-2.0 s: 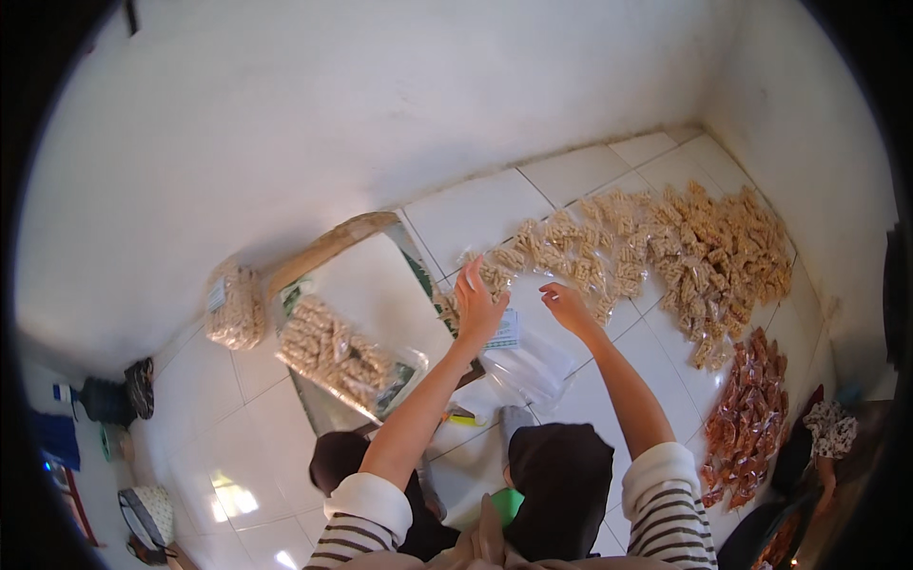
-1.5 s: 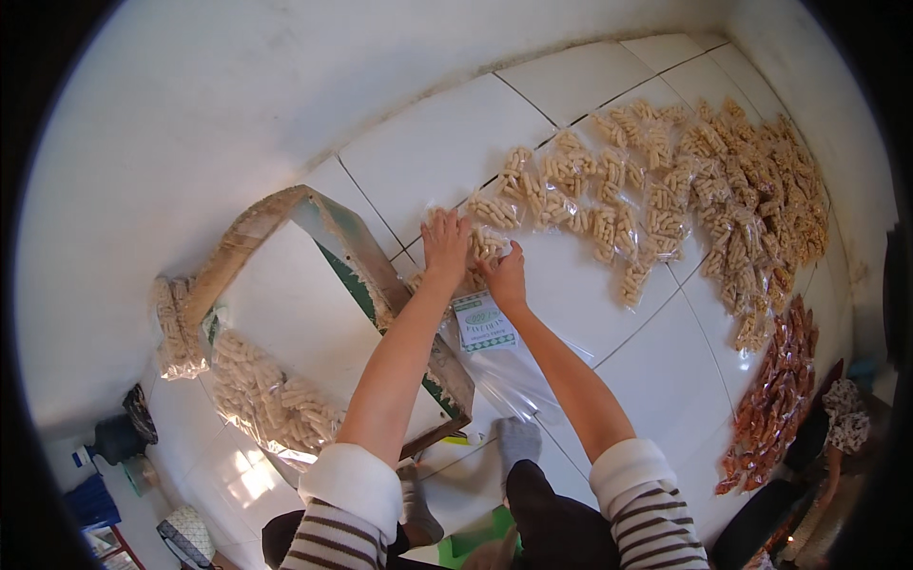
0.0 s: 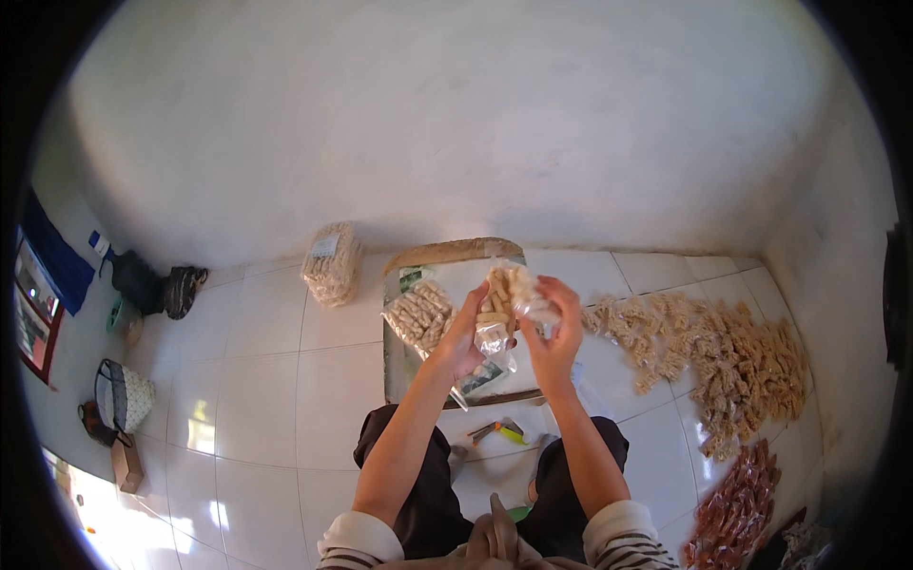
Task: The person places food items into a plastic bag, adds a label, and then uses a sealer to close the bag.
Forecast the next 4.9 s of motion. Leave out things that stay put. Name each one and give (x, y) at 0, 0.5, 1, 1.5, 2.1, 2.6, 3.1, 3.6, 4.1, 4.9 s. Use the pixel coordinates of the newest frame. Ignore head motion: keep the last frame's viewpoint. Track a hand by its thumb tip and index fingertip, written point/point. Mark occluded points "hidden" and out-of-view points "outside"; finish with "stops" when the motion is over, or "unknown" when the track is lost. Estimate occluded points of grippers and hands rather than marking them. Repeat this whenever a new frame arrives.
large clear plastic bag of snacks: (432, 328) (432, 328) (432, 328) (432, 328) (440, 330) (441, 340) (431, 338) (436, 344) (438, 343) (437, 353)
bunch of small snack packets: (509, 299) (478, 306) (504, 300) (475, 328) (556, 349) (506, 400) (504, 380) (499, 375) (492, 374) (486, 362)
left hand: (483, 280)/(513, 291) (463, 274)/(458, 260) (478, 282)/(470, 262) (451, 277)/(452, 290) (492, 385)/(483, 331) (498, 366)/(501, 348) (489, 346)/(489, 331) (501, 348)/(498, 347) (510, 352)/(515, 349) (488, 345)/(485, 335)
right hand: (521, 316)/(544, 288) (494, 345)/(500, 287) (480, 338)/(526, 286) (456, 364)/(486, 299) (543, 352)/(565, 350) (502, 403)/(507, 399) (493, 393)/(520, 375) (491, 390)/(514, 367) (486, 384)/(508, 362) (491, 382)/(513, 369)

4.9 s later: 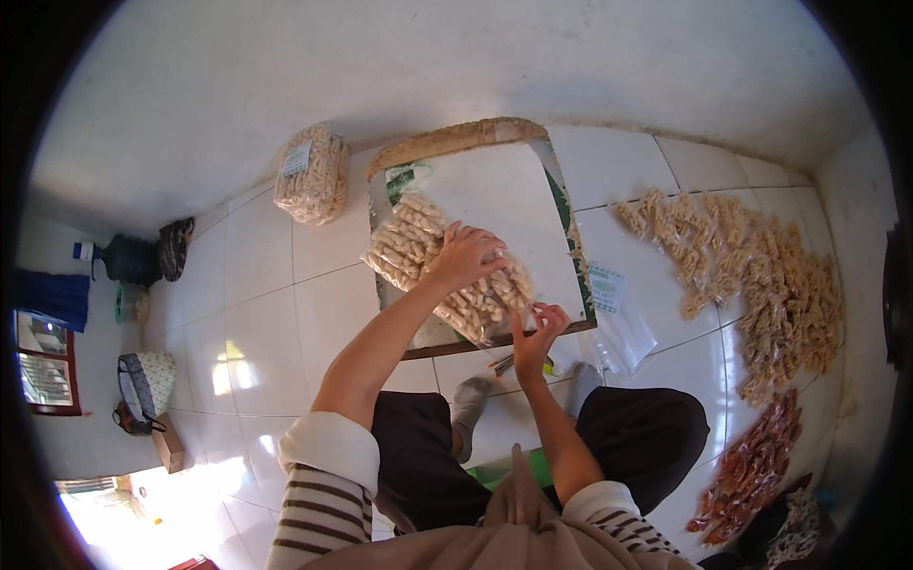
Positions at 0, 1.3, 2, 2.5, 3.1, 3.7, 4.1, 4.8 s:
large clear plastic bag of snacks: (444, 271) (437, 267) (429, 266) (436, 263) (439, 270) (434, 265) (440, 250) (441, 238)
bunch of small snack packets: (505, 289) (500, 285) hidden hidden (482, 266) (480, 259) hidden hidden
left hand: (506, 265)/(502, 249) (502, 268)/(504, 246) (513, 287)/(515, 277) (533, 299)/(538, 295) (443, 242)/(433, 212) (430, 261)/(389, 243) (415, 240)/(402, 244) (437, 242)/(425, 235)
right hand: (511, 314)/(539, 298) (514, 300)/(530, 284) (510, 303)/(523, 289) (504, 302)/(508, 293) (500, 305)/(498, 291) (501, 307)/(492, 284) (484, 289)/(462, 266) (479, 278)/(463, 249)

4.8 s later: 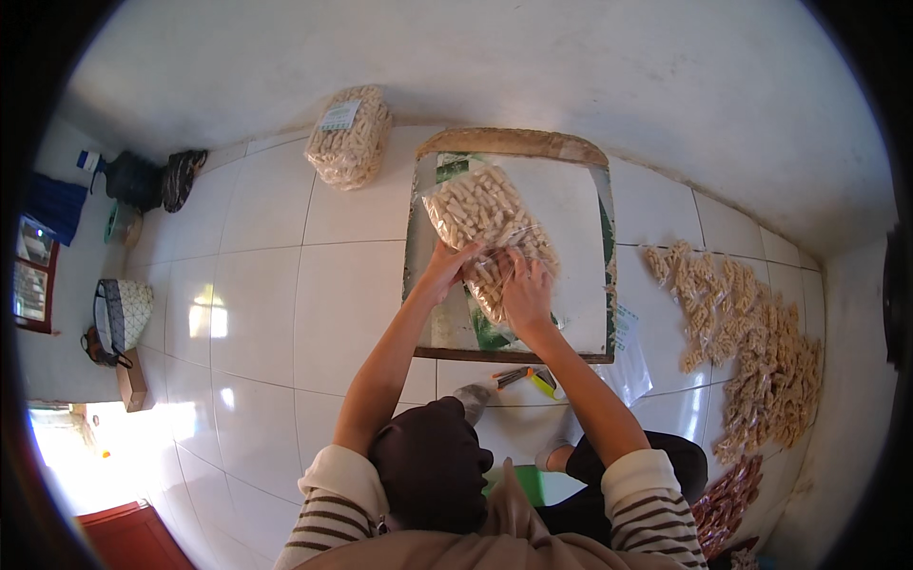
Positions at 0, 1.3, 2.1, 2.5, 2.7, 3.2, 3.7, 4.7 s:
left hand: (479, 242)/(464, 230) (517, 265)/(519, 225) (533, 273)/(546, 242) (540, 273)/(557, 248) (539, 273)/(556, 254) (545, 266)/(556, 256) (465, 238)/(439, 214) (474, 278)/(456, 268)
right hand: (510, 288)/(502, 255) (524, 309)/(536, 275) (547, 296)/(562, 269) (544, 285)/(555, 261) (541, 280)/(554, 266) (536, 282)/(542, 276) (519, 331)/(529, 310) (483, 324)/(486, 309)

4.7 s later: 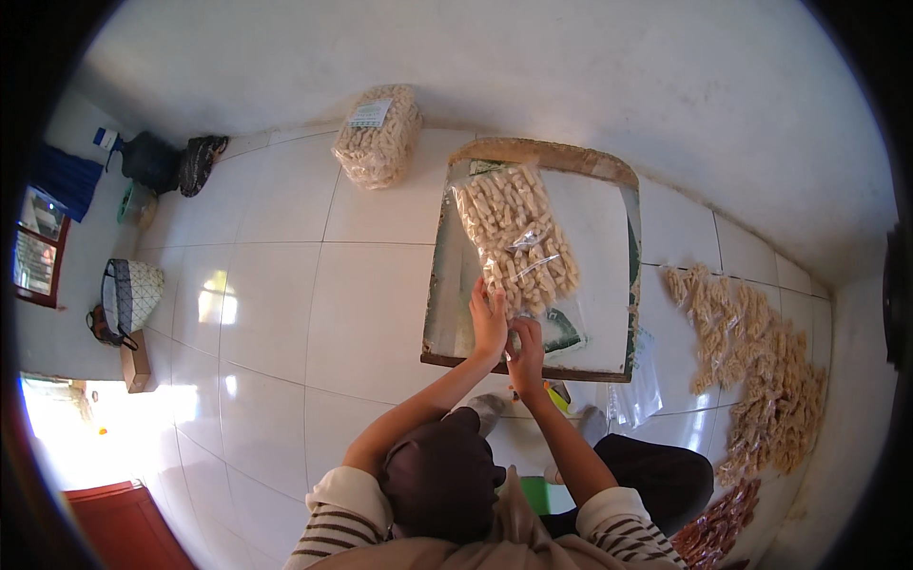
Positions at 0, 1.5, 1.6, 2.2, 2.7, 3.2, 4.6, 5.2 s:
white and green paper label: (643, 349) (643, 349) (643, 349) (643, 349) (643, 349) (643, 349) (636, 357) (658, 294)
left hand: (500, 290)/(481, 278) (525, 282)/(507, 278) (525, 282)/(503, 277) (515, 287)/(485, 266) (544, 301)/(557, 259) (551, 294)/(562, 255) (629, 369)/(618, 341) (640, 301)/(629, 278)
right hand: (506, 337)/(511, 322) (536, 312)/(542, 305) (535, 313)/(542, 305) (526, 317)/(533, 306) (531, 303)/(549, 287) (596, 343)/(597, 330) (644, 385)/(647, 387) (659, 329)/(661, 318)

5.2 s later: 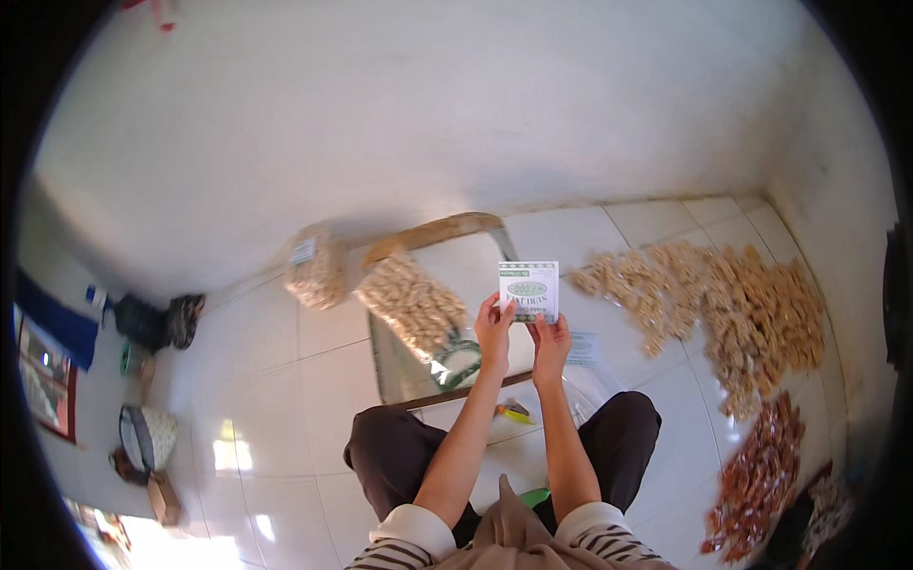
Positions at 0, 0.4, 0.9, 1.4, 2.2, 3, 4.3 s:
white and green paper label: (528, 291) (515, 368) (471, 348) (464, 327) (451, 329) (437, 323) (419, 311)
left hand: (516, 302)/(506, 292) (413, 356)/(406, 353) (428, 351)/(413, 341) (434, 346)/(418, 340) (438, 353)/(418, 341) (438, 355)/(418, 341) (540, 333)/(526, 309)
right hand: (544, 315)/(547, 307) (517, 382)/(524, 374) (487, 360)/(487, 355) (478, 341)/(477, 337) (474, 366)/(475, 342) (457, 361)/(438, 335) (574, 328)/(571, 311)

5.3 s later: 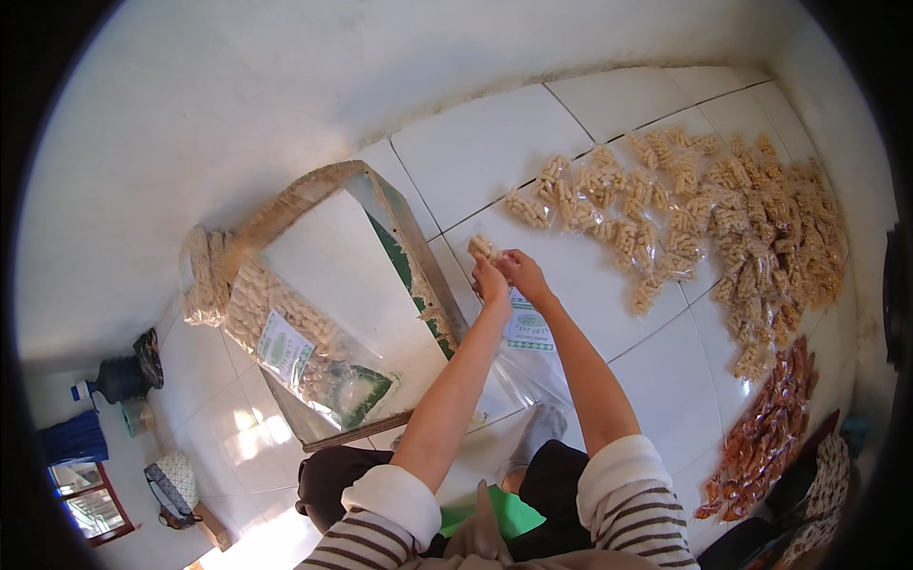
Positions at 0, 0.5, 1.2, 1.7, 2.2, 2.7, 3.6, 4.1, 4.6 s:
large clear plastic bag of snacks: (301, 346) (301, 346) (301, 346) (294, 337) (304, 324) (310, 323) (287, 377) (311, 393) (296, 412)
small clear packet of twisted snacks: (485, 252) (412, 232) (277, 370) (433, 387) (363, 377) (358, 368) (225, 350) hidden hidden
left hand: (475, 251)/(481, 256) (418, 228)/(398, 216) (264, 388)/(261, 347) (370, 383)/(310, 353) (359, 380)/(344, 388) (364, 376)/(348, 386) (187, 353)/(189, 356) (311, 390)/(266, 337) (295, 414)/(255, 355)
right hand: (496, 257)/(497, 253) (446, 263)/(449, 236) (292, 377)/(299, 332) (434, 370)/(447, 359) (382, 370)/(389, 353) (396, 342)/(406, 333) (235, 314)/(268, 300) (240, 378)/(273, 362) (277, 418)/(252, 406)

